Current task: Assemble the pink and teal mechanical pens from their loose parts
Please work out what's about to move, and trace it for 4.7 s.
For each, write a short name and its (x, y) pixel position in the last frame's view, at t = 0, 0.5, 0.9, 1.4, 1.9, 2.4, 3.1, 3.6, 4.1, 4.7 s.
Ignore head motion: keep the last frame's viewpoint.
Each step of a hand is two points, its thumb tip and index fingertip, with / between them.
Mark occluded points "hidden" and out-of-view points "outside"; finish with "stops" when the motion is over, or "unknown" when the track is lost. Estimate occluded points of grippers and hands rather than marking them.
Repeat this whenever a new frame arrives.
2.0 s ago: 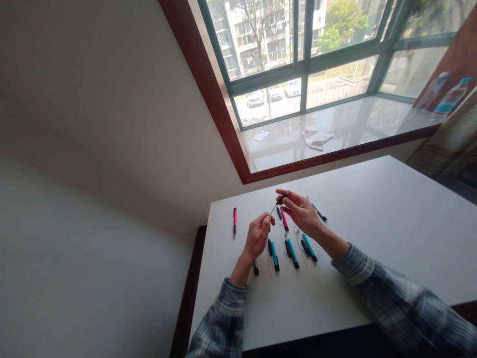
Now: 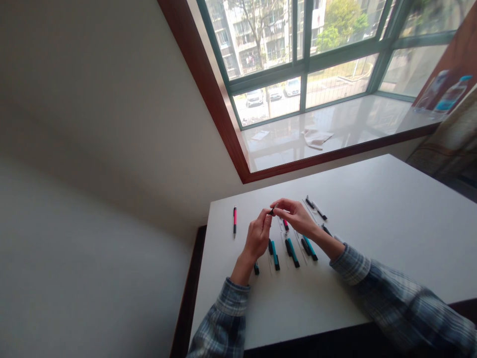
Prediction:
pink pen barrel with refill: hidden hidden hidden (266, 221) (266, 221) (267, 221) (266, 222) (266, 221) (269, 221) (278, 210)
black grip section of pink pen: (271, 211) (272, 213) (271, 213) (271, 213) (271, 214) (272, 213) (271, 215) (270, 214) (273, 215) (271, 222)
left hand: (272, 216)/(277, 216) (272, 216)/(276, 218) (271, 216)/(276, 217) (276, 219)/(276, 217) (277, 219)/(275, 218) (277, 219)/(275, 220) (276, 219)/(273, 217) (272, 219)/(272, 211) (274, 219)/(274, 205) (271, 225)/(280, 214)
right hand: (274, 210)/(271, 208) (273, 211)/(275, 212) (273, 211)/(273, 209) (274, 213)/(271, 210) (272, 213)/(273, 214) (272, 215)/(272, 213) (272, 214)/(272, 213) (272, 213)/(268, 212) (273, 211)/(280, 216) (283, 197)/(285, 208)

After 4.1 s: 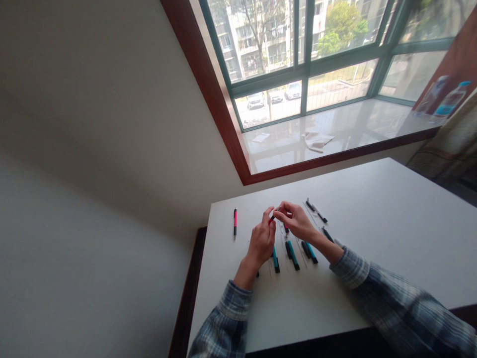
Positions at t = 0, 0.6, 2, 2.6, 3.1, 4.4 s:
pink pen barrel with refill: (269, 223) (278, 213) (252, 208) (237, 205) (242, 220) (237, 221)
black grip section of pink pen: (273, 217) (272, 224) (264, 217) (246, 215) (241, 232) (236, 231)
left hand: (274, 221)/(274, 207) (271, 227)/(280, 217) (258, 211)/(257, 206) (247, 213)/(242, 216) (242, 231)/(244, 233) (239, 227)/(237, 222)
right hand: (273, 213)/(280, 218) (283, 200)/(285, 210) (268, 222)/(268, 224) (272, 218)/(271, 219) (270, 223)/(268, 225) (266, 229)/(266, 231)

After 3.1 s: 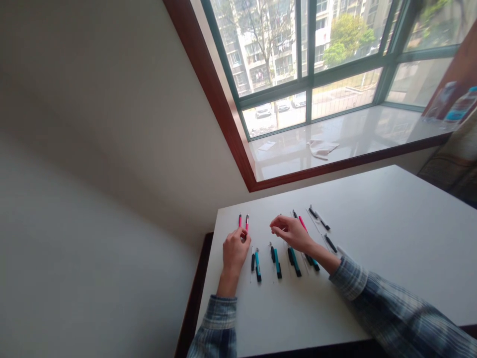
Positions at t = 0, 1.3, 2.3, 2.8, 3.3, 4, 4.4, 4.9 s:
black grip section of teal pen: (253, 263) (253, 263) (253, 263) (253, 263) (253, 263) (253, 263) (252, 263) (242, 258)
left hand: (247, 235)/(248, 237) (244, 232)/(243, 226) (243, 232)/(243, 228) (251, 242)/(252, 241) (252, 245)/(252, 245) (253, 264)/(255, 252) (255, 264)/(254, 257) (247, 259)/(249, 256)
right hand: (273, 228)/(271, 229) (269, 234)/(268, 236) (271, 236)/(269, 238) (259, 250)/(255, 249) (258, 251)/(254, 247) (260, 251)/(259, 252) (261, 251)/(259, 253) (260, 248)/(259, 249)

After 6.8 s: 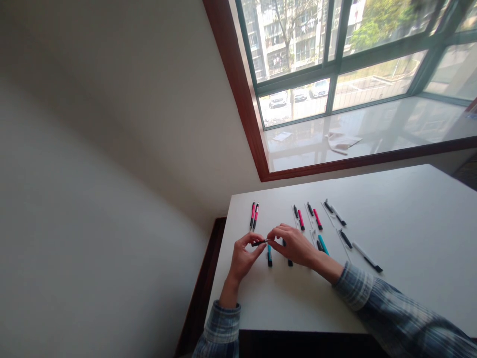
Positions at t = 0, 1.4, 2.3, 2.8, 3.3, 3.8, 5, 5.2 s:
black grip section of teal pen: (258, 243) (260, 240) (270, 226) (266, 227) stops
left hand: (267, 243)/(264, 242) (267, 242)/(264, 238) (255, 249)/(255, 254) (254, 250)/(254, 254) (251, 250)/(251, 252) (251, 244)/(252, 245) (257, 244)/(258, 245) (258, 245)/(258, 240)
right hand: (269, 242)/(268, 243) (270, 239)/(273, 243) (277, 229)/(281, 233) (270, 236)/(269, 236) (270, 234)/(270, 236) (278, 222)/(276, 222) (273, 230)/(272, 226) (272, 232)/(270, 224)

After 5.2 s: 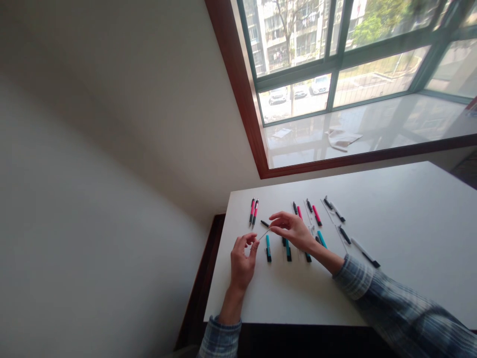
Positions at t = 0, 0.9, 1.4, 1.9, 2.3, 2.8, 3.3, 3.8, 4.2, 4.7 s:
thin white ink refill: (263, 235) (268, 233) (271, 232) (262, 230) (246, 227) (249, 231) (252, 231) (258, 231) (257, 232) (257, 237)
left hand: (257, 241)/(257, 236) (265, 244)/(263, 233) (263, 244)/(264, 237) (265, 236)/(267, 236) (247, 234)/(250, 240) (256, 234)/(255, 237) (259, 236)/(259, 234) (261, 238)/(262, 237) stops
right hand: (271, 229)/(269, 221) (269, 230)/(270, 228) (271, 227)/(271, 225) (268, 233)/(266, 227) (263, 260)/(264, 244) (267, 255)/(269, 252) (266, 253)/(266, 250) (270, 246)/(269, 249) (272, 244)/(271, 248) (272, 243)/(265, 243)

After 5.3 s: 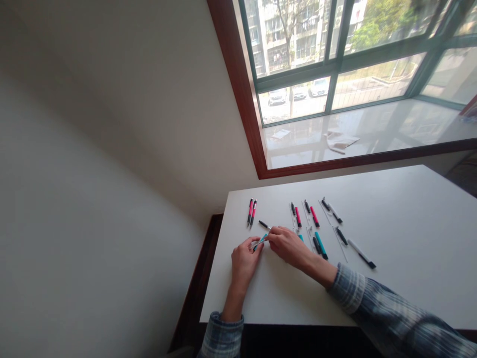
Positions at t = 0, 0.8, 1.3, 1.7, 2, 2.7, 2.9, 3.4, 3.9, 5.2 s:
teal pen barrel: (261, 242) (263, 236) (280, 203) (285, 207) (283, 208) (290, 212) (291, 211) (289, 214) (266, 199) (262, 209)
black grip section of teal pen: (263, 224) (263, 224) (263, 224) (263, 224) (263, 224) (263, 224) (263, 224) (263, 224) (263, 224) (293, 208)
thin white ink refill: (260, 239) (256, 238) (274, 206) (281, 206) (286, 205) (306, 197) (305, 198) (296, 204) (265, 185) (269, 200)
left hand: (263, 243)/(261, 240) (263, 237)/(263, 236) (280, 205)/(279, 204) (283, 213)/(286, 207) (284, 211)/(284, 210) (290, 214)/(291, 213) (290, 214)/(291, 213) (292, 215)/(293, 213) (269, 200)/(268, 197) (265, 209)/(266, 204)
right hand: (272, 241)/(264, 243) (270, 230)/(267, 227) (282, 211)/(280, 209) (277, 217)/(276, 217) (286, 208)/(286, 210) (307, 198)/(307, 196) (305, 200)/(306, 198) (293, 210)/(293, 209) (292, 212)/(289, 207) (298, 209)/(296, 210)

